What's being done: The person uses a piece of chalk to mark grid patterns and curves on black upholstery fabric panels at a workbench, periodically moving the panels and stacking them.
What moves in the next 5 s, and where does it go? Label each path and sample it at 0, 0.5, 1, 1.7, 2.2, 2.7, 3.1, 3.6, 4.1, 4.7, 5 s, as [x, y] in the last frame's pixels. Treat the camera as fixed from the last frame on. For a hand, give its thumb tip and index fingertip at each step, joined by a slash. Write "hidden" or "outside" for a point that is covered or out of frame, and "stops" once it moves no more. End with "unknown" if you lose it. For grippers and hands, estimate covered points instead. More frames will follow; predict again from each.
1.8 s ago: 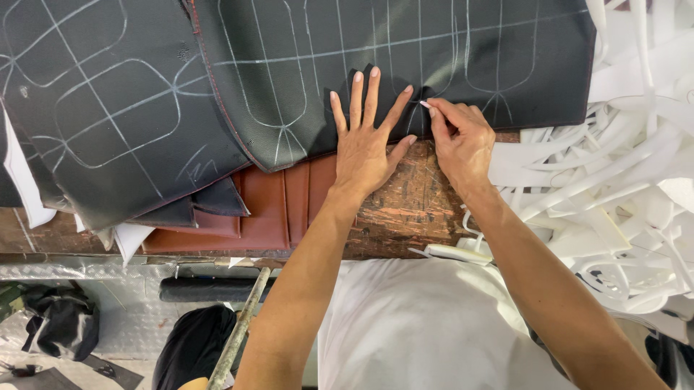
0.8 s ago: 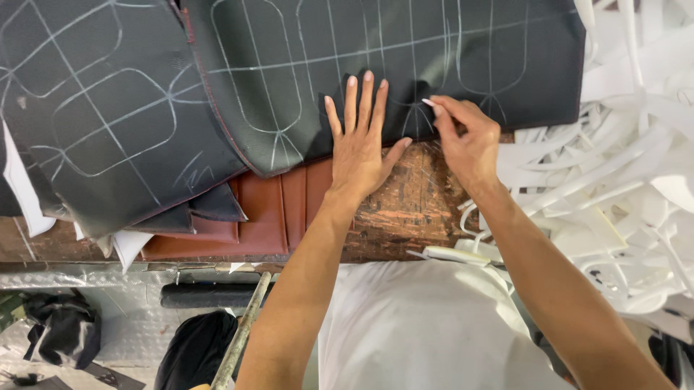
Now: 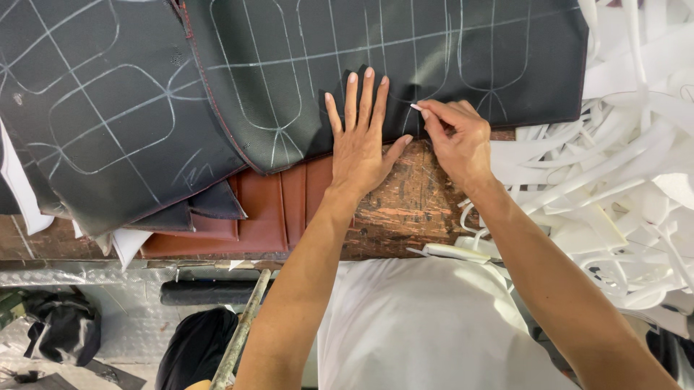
small white chalk piece: [416, 107] [416, 107] [407, 135] [465, 122] [417, 109] [414, 115] [426, 119] [433, 126] [437, 141] [436, 143] [440, 126]
black chalk-marked upholstery panel: [374, 47] [374, 47] [374, 47] [320, 58] stops
left hand: [412, 139]/[383, 78] [410, 140]/[383, 77] [409, 145]/[383, 78] [320, 164]/[352, 123] [417, 144]/[400, 87] [415, 145]/[397, 89] [416, 144]/[399, 90] [416, 145]/[399, 90] [416, 146]/[399, 89] [410, 153]/[399, 91] [404, 152]/[398, 91]
right hand: [427, 113]/[423, 101] [424, 113]/[420, 103] [417, 137]/[412, 129] [478, 131]/[474, 112] [428, 113]/[420, 101] [422, 115]/[416, 110] [433, 119]/[428, 114] [441, 127]/[436, 120] [444, 142]/[438, 135] [448, 148]/[442, 138] [450, 134]/[448, 119]

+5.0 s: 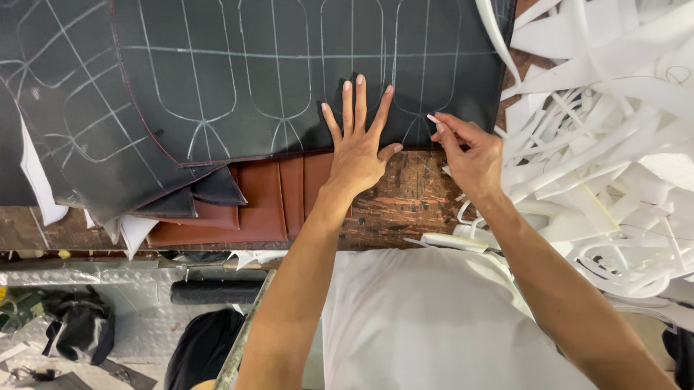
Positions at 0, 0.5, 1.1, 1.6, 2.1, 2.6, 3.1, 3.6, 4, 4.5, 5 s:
small white chalk piece: [433, 119] [427, 116] [416, 125] [408, 138] [421, 121] [448, 105] [466, 46] [440, 106] [433, 77] [456, 38] [480, 53]
black chalk-marked upholstery panel: [314, 56] [314, 56] [314, 56] [314, 56] [314, 56] [314, 56] [314, 57] [315, 36] [302, 31] [292, 24] [296, 20]
long curved white foam strip: [493, 28] [493, 28] [493, 28] [493, 28] [493, 28] [493, 28] [493, 28] [493, 28] outside outside outside
left hand: [400, 148]/[391, 88] [401, 148]/[390, 88] [402, 152]/[390, 87] [402, 153]/[391, 87] [400, 153]/[390, 88] [399, 156]/[388, 90] [382, 139]/[400, 110] [343, 121]/[345, 89] [349, 100]/[337, 63] [351, 137]/[339, 67] [377, 132]/[352, 67]
right hand: [442, 126]/[440, 112] [436, 124]/[433, 112] [423, 131]/[419, 121] [416, 145]/[410, 134] [430, 129]/[427, 115] [453, 115]/[452, 98] [468, 77]/[465, 55] [438, 141]/[434, 114] [446, 107]/[442, 89] [466, 68]/[463, 44] [490, 75]/[490, 53]

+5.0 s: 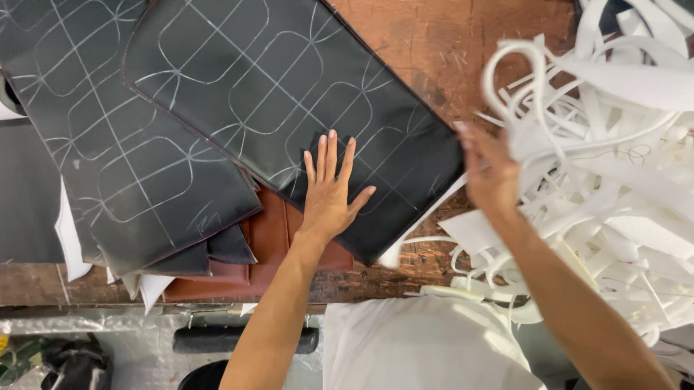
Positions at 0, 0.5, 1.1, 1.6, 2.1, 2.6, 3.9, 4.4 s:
small white chalk piece: [460, 127] [535, 123] [419, 110] [413, 117] [411, 120] [404, 138] [410, 159] [413, 161]
black chalk-marked upholstery panel: [304, 110] [301, 109] [288, 113] stops
long curved white foam strip: [520, 48] [595, 44] [478, 70] stops
left hand: [375, 192]/[351, 140] [372, 205]/[356, 136] stops
right hand: [470, 144]/[467, 127] [534, 139]/[537, 119] [425, 123]/[421, 107] [421, 126]/[416, 113] [422, 129]/[415, 117] [417, 143]/[408, 133] [421, 161]/[411, 155] [424, 160]/[413, 155]

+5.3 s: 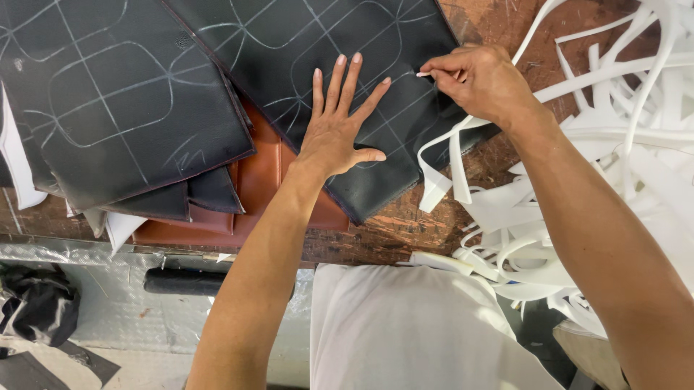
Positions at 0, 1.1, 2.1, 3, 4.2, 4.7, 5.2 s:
small white chalk piece: [423, 75] [448, 88] [455, 80] hidden hidden hidden [477, 122]
black chalk-marked upholstery panel: [320, 24] [320, 24] [320, 24] [344, 53] [330, 23] [354, 55] [369, 44]
left hand: [385, 164]/[390, 81] [385, 160]/[389, 80] [382, 156]/[384, 75] [412, 162]/[415, 82] [390, 171]/[397, 98] [369, 169]/[394, 98] [399, 184]/[414, 119]
right hand: [435, 73]/[425, 67] [462, 89]/[453, 81] [472, 86]/[466, 75] unknown

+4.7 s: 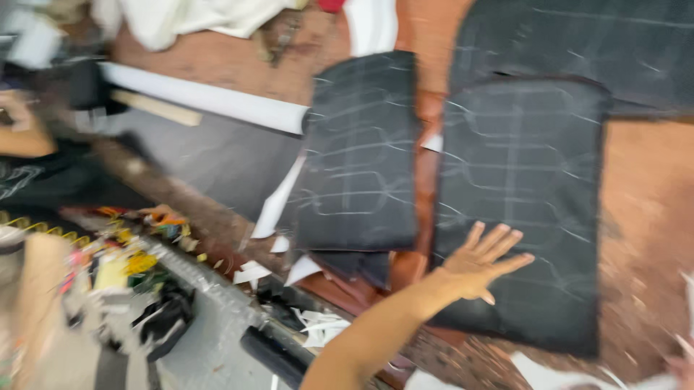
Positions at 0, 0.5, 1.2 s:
small white chalk piece: hidden [611, 306] [606, 266]
left hand: [489, 304]/[532, 256] [517, 327]/[547, 276] [529, 328]/[558, 261]
right hand: [680, 347]/[680, 332] [618, 325]/[620, 307] [610, 278]/[609, 263]

